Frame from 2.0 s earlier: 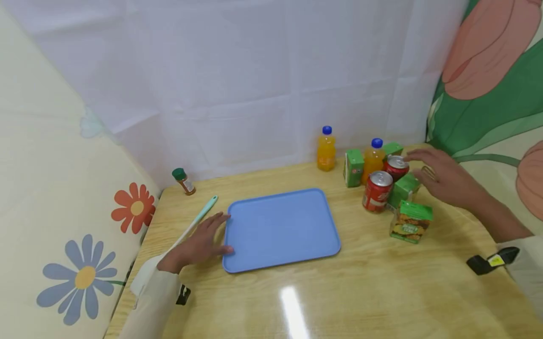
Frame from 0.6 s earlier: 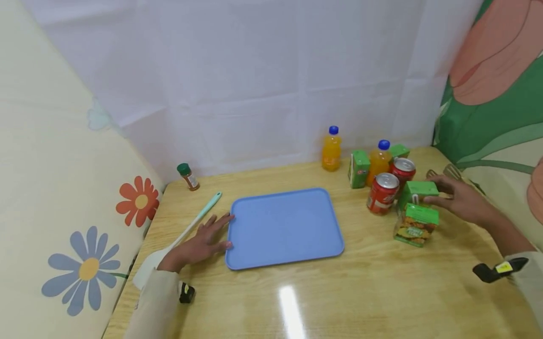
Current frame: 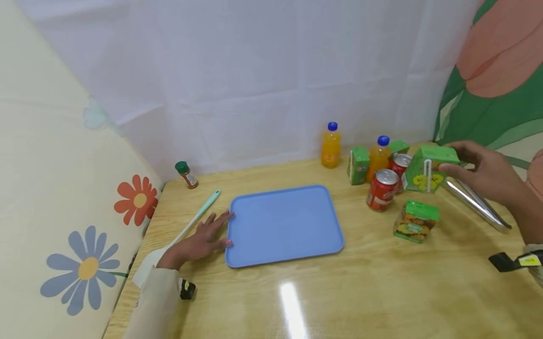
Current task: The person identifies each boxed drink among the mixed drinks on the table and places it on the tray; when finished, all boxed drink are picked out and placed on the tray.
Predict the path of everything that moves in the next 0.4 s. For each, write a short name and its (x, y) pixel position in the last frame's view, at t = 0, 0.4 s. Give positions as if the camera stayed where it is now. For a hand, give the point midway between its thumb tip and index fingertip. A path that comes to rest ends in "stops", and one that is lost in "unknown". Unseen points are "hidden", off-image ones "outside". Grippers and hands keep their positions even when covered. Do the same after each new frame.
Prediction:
green juice box with straw: (429, 169) (399, 161)
right hand: (420, 158) (388, 150)

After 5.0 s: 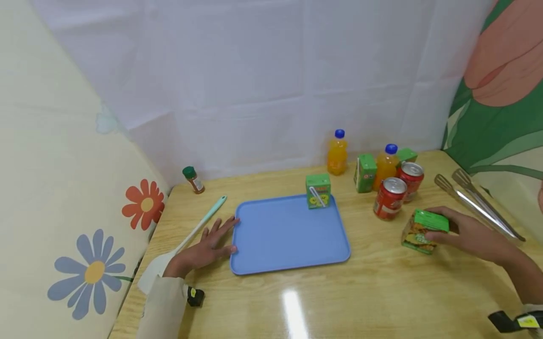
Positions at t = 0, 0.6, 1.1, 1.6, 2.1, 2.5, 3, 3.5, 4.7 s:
green and brown drink box: (425, 233) (422, 232) (384, 215) (340, 195) (300, 187) (279, 188) (267, 194) (267, 199) (268, 199)
right hand: (402, 219) (399, 221) (364, 205) (319, 186) (280, 181) (258, 183) (246, 187) (245, 192) (323, 132)

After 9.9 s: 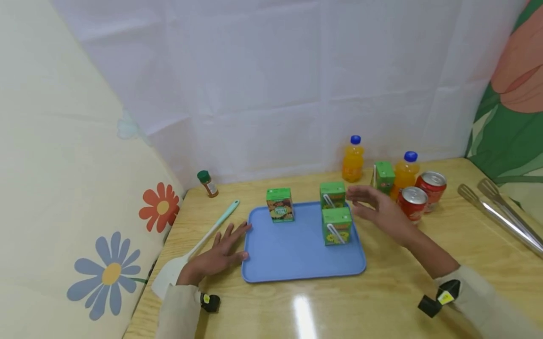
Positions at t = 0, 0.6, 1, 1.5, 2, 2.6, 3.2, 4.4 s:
green juice box with straw: (383, 177) (377, 177) (377, 176) (378, 175) (374, 176) (371, 174) (326, 160) (278, 232)
right hand: (332, 197) (356, 172) (355, 170) (356, 172) (360, 173) (357, 171) (315, 153) (264, 224)

